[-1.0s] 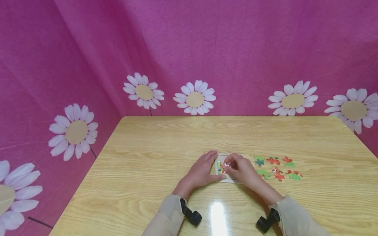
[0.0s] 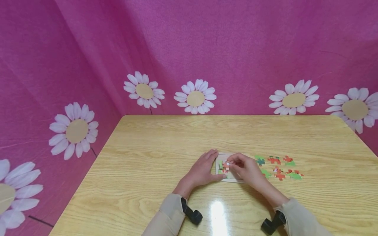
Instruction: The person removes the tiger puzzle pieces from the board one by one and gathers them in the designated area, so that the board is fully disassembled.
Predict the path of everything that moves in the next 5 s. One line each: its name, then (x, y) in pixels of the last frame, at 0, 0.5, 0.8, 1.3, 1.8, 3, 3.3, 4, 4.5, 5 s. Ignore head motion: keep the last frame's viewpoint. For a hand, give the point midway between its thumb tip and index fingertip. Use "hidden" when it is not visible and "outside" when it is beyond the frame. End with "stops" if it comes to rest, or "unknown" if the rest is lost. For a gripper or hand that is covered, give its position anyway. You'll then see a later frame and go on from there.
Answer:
orange, white and green puzzle piece: (224, 166) (231, 167) (238, 170) (248, 173) (258, 176) (277, 185) (281, 187) (284, 189) stops
right hand: (229, 161) (236, 164) (242, 166) (252, 170) (262, 173) (280, 181) (283, 182) stops

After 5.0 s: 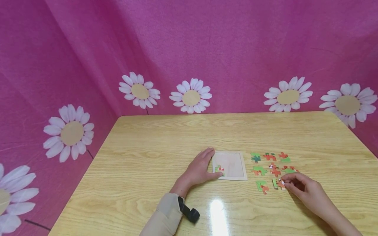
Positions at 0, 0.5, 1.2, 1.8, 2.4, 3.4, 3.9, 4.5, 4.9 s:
green corner puzzle piece: (220, 169) (220, 169) (220, 169) (220, 169) (220, 169) (220, 169) (222, 169) (229, 170) (237, 172)
right hand: (281, 178) (276, 176) (245, 168) (227, 164) (222, 166) (222, 164) (223, 162) (230, 162) (237, 165)

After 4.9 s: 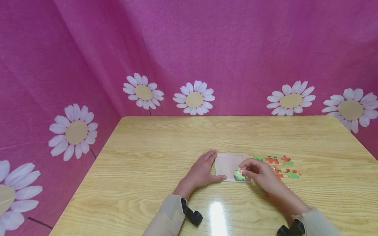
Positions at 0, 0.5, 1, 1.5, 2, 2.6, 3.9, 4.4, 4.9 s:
green corner puzzle piece: (240, 174) (250, 177) (260, 179) (269, 182) (279, 185) (289, 186) (300, 189) stops
right hand: (240, 167) (250, 170) (260, 171) (269, 173) (277, 175) (286, 177) (298, 179) stops

